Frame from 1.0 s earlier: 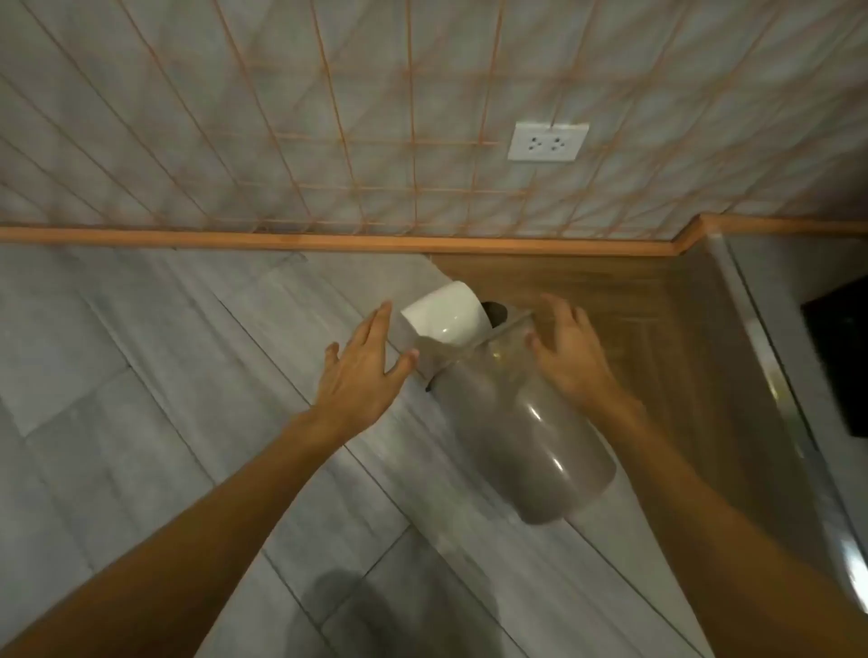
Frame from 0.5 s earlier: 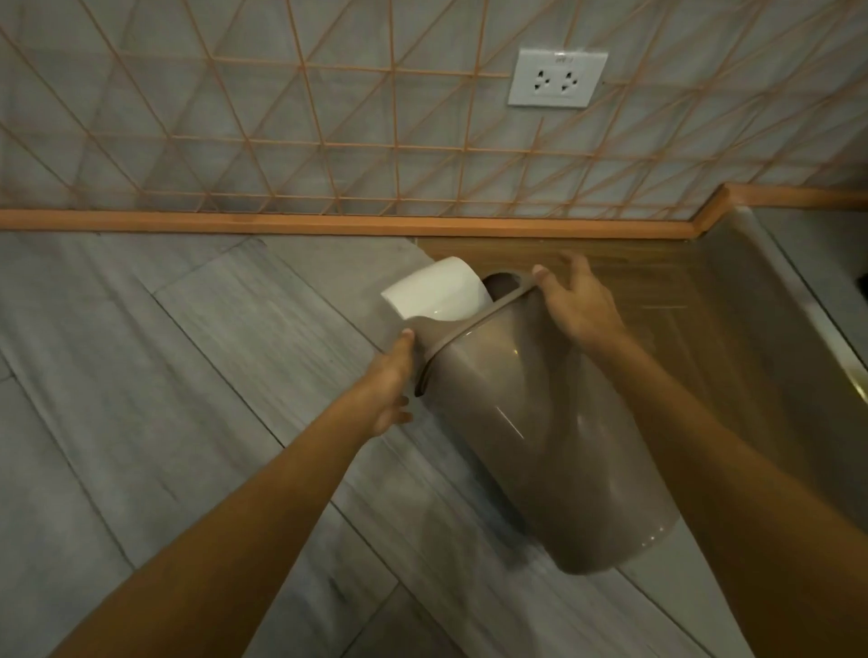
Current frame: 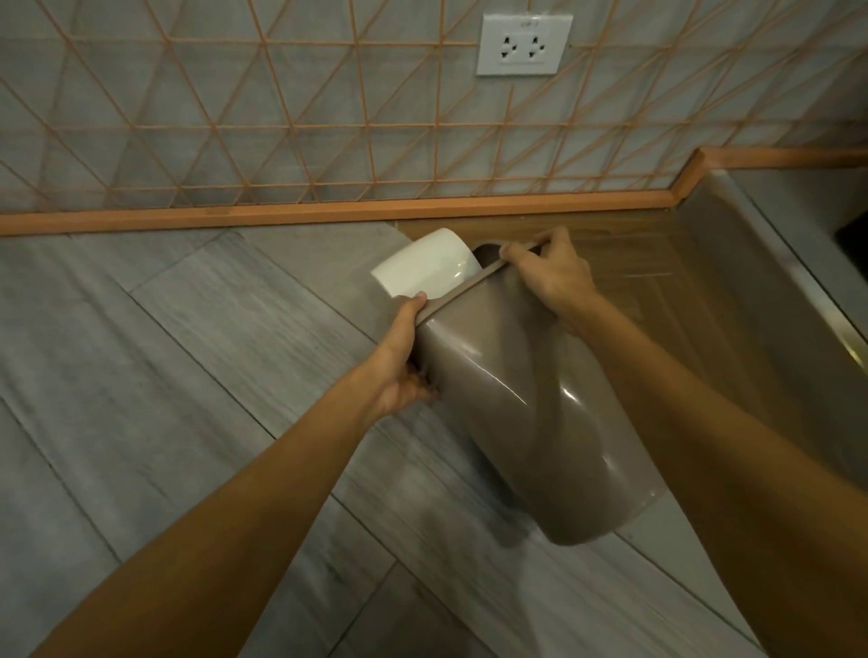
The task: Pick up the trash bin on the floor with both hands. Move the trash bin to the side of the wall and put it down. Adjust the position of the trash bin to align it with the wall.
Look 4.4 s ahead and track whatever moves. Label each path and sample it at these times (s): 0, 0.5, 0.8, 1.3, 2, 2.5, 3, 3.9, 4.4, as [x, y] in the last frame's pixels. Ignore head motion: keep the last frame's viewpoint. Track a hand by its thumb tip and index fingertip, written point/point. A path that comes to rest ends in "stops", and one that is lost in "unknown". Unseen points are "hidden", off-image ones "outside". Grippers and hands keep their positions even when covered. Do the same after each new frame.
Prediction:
taupe trash bin with white swing lid: [521, 384] [464, 299] [421, 283] [405, 335] [417, 371] [412, 336] [383, 217] [362, 137] [359, 139]
left hand: [433, 298]/[437, 337] [404, 224]/[398, 231] [362, 232]/[345, 210] [338, 354]/[300, 271] [393, 471]/[255, 307] [402, 424]/[276, 278] [376, 255]/[276, 141] [348, 159]/[269, 71] [345, 163]/[274, 95]
right hand: [507, 242]/[532, 239] [535, 187]/[567, 190] [517, 247]/[545, 221] [517, 355]/[545, 293] [502, 477]/[607, 310] [461, 418]/[572, 265] [426, 271]/[511, 156] [395, 166]/[466, 69] [399, 166]/[463, 85]

